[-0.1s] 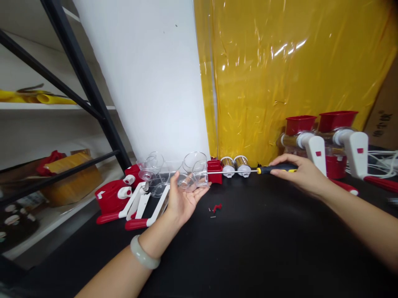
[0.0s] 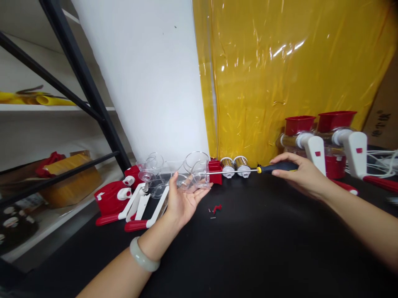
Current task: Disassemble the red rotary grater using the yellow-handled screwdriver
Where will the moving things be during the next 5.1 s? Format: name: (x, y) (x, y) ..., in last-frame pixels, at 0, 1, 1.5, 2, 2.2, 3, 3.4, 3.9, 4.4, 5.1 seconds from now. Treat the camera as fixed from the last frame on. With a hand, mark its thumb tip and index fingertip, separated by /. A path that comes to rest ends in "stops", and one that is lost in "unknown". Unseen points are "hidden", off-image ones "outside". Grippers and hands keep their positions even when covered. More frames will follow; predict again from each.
right hand: (268, 171)/(272, 165) (273, 164)/(279, 167) (278, 154)/(284, 166) (284, 149)/(279, 164) (279, 156)/(280, 158) (284, 150)/(278, 165) (283, 151)/(276, 167) (278, 155)/(274, 167) (275, 157)/(273, 167) (275, 164)/(272, 164)

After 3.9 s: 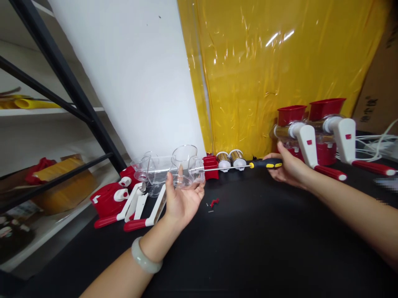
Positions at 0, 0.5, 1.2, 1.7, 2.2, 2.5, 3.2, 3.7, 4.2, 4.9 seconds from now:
right hand: (270, 146)/(268, 159) (268, 148)/(266, 158) (268, 156)/(265, 156) (272, 154)/(268, 153) (268, 159)/(265, 153) (261, 159)/(262, 162) (269, 155)/(264, 156) (267, 154)/(265, 158) (266, 151)/(264, 159) (265, 151)/(271, 160)

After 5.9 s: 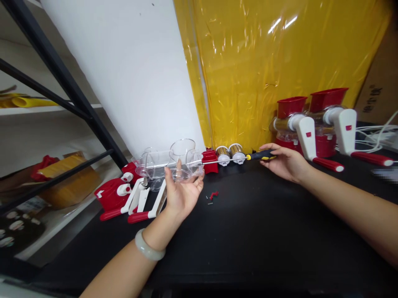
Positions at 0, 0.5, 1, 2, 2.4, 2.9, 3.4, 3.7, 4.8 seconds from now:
clear plastic grater housing: (178, 162) (177, 162) (178, 161) (179, 161) (182, 160) (197, 166) (197, 167) (190, 163) (181, 162)
yellow and black screwdriver: (249, 157) (249, 157) (250, 157) (251, 160) (257, 154) (263, 162) (263, 159) (264, 156) (254, 158)
left hand: (167, 164)/(186, 160) (165, 164)/(184, 159) (166, 165)/(185, 159) (166, 164)/(186, 158) (179, 164)/(183, 155) (204, 172)/(197, 163) (199, 167)/(199, 165) (189, 163)/(196, 162) (170, 163)/(189, 160)
right hand: (267, 149)/(264, 150) (264, 151)/(263, 150) (269, 144)/(266, 148) (264, 142)/(263, 154) (268, 145)/(272, 150) (272, 147)/(277, 152) (271, 146)/(276, 151) (277, 146)/(277, 149) (269, 149)/(272, 154)

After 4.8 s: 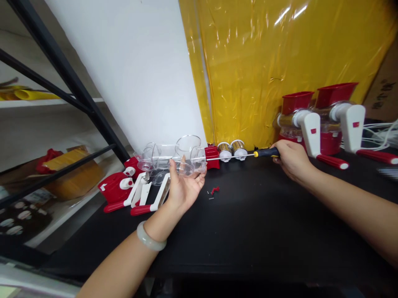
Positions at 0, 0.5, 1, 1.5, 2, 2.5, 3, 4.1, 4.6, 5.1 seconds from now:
yellow and black screwdriver: (256, 154) (252, 151) (252, 148) (250, 152) (250, 152) (253, 151) (253, 151) (256, 160) stops
right hand: (271, 146)/(274, 150) (267, 141)/(270, 144) (269, 138)/(272, 141) (271, 136)/(268, 145) (272, 137)/(269, 144) (280, 129)/(273, 143) (278, 131)/(272, 145) (270, 148)/(273, 160) (273, 146)/(274, 161) (272, 151)/(275, 162)

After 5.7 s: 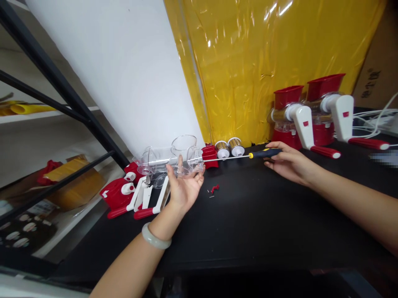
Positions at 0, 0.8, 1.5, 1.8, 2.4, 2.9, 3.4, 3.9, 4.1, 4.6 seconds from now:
clear plastic grater housing: (179, 158) (189, 156) (198, 163) (197, 162) (192, 164) stops
yellow and black screwdriver: (251, 156) (260, 159) (261, 157) (262, 156) (263, 155) (261, 156) (259, 155) (258, 155) (259, 155) (257, 158)
left hand: (166, 161)/(183, 154) (196, 163)/(189, 154) (198, 161)/(202, 162) (196, 161)/(202, 163) (179, 160)/(198, 164) stops
right hand: (266, 154)/(269, 147) (271, 151)/(277, 147) (272, 150)/(277, 148) (273, 150)/(277, 148) (278, 147)/(282, 145) (275, 148)/(280, 145) (273, 147)/(279, 144) (272, 148)/(279, 144) (273, 149)/(279, 144) (274, 138)/(272, 153)

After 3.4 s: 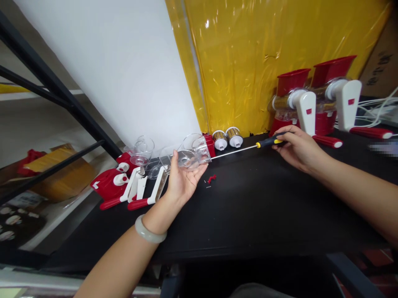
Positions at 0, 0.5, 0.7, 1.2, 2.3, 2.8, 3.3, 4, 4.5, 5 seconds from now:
clear plastic grater housing: (190, 153) (189, 153) (189, 153) (187, 153) (185, 150) (185, 151) (173, 143) (171, 118) (169, 131) (177, 145)
yellow and black screwdriver: (259, 145) (258, 145) (258, 145) (256, 148) (249, 145) (252, 145) (241, 156) (233, 160) (234, 159) (243, 157)
left hand: (175, 150)/(194, 153) (175, 150)/(194, 152) (175, 150)/(195, 152) (175, 151)/(192, 153) (175, 147)/(190, 149) (178, 149)/(170, 153) (169, 143)/(170, 143) (172, 110)/(167, 116) (167, 123)/(168, 127) (169, 143)/(174, 142)
right hand: (273, 136)/(280, 133) (272, 137)/(280, 133) (273, 138)/(280, 133) (275, 127)/(271, 142) (261, 134)/(267, 138) (265, 130)/(268, 137) (261, 158)/(251, 151) (244, 170)/(235, 162) (247, 169)/(239, 162) (252, 165)/(249, 157)

